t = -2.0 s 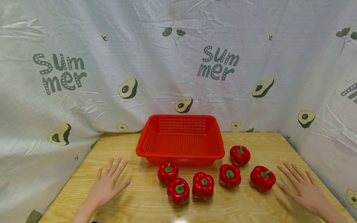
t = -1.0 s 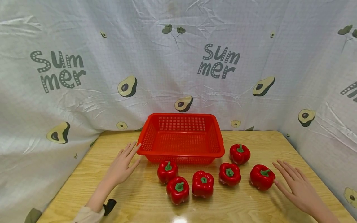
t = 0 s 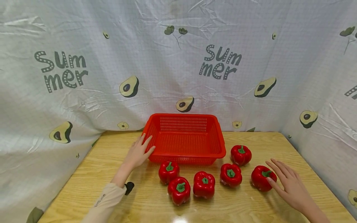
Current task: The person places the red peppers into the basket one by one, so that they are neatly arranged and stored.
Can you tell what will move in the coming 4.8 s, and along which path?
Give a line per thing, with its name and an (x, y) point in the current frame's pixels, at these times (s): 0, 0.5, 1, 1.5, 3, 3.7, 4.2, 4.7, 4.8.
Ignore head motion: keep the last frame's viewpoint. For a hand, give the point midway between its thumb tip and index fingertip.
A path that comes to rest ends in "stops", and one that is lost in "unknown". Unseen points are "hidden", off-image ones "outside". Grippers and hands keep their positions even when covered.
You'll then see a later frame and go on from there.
red bell pepper: (263, 178) (263, 178) (263, 178) (263, 178) (263, 176) (264, 173) (258, 160) (247, 146) (244, 144)
right hand: (263, 170) (258, 169) (255, 171) (253, 175) (252, 176) (253, 172) (248, 159) (238, 145) (235, 143)

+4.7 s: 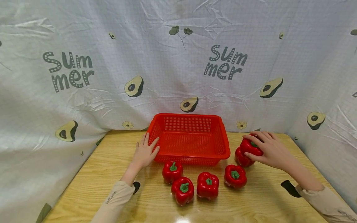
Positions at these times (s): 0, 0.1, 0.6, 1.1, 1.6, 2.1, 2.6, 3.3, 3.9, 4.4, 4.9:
red bell pepper: (252, 147) (249, 145) (233, 135) (224, 129) (218, 125) (214, 124) (210, 127) (210, 130) stops
right hand: (243, 146) (240, 144) (224, 135) (215, 127) (209, 123) (205, 122) (203, 126) (202, 131) (202, 133) (203, 131) (203, 130)

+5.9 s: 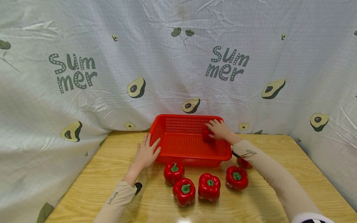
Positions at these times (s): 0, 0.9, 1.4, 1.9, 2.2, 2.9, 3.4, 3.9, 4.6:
right hand: (204, 130) (210, 133) (218, 143) (227, 154) (231, 162) (229, 173) (228, 178) stops

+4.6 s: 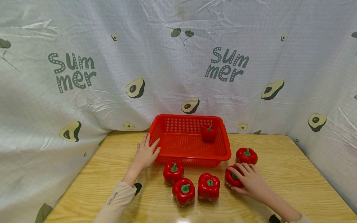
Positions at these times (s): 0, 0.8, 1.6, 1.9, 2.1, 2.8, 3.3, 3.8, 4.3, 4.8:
red bell pepper: (236, 177) (239, 174) (241, 157) (238, 149) (235, 146) (222, 137) (216, 135) (213, 136) (212, 137) (211, 138)
right hand: (227, 178) (230, 176) (231, 157) (229, 150) (225, 147) (213, 138) (207, 135) (206, 136) stops

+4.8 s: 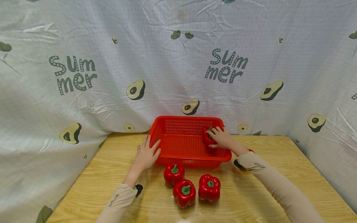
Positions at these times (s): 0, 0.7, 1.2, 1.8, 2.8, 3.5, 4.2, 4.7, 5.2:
right hand: (205, 139) (204, 143) (205, 143) (205, 143) (220, 147) (238, 152) (241, 155) stops

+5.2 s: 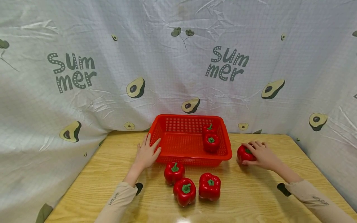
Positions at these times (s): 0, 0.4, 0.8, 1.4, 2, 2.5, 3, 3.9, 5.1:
red bell pepper: (247, 154) (246, 145) (239, 137) (220, 126) (203, 119) (197, 122) (196, 126) (195, 131) (195, 132)
right hand: (240, 154) (239, 145) (231, 138) (211, 126) (196, 119) (190, 121) (189, 125) (189, 131) (192, 137)

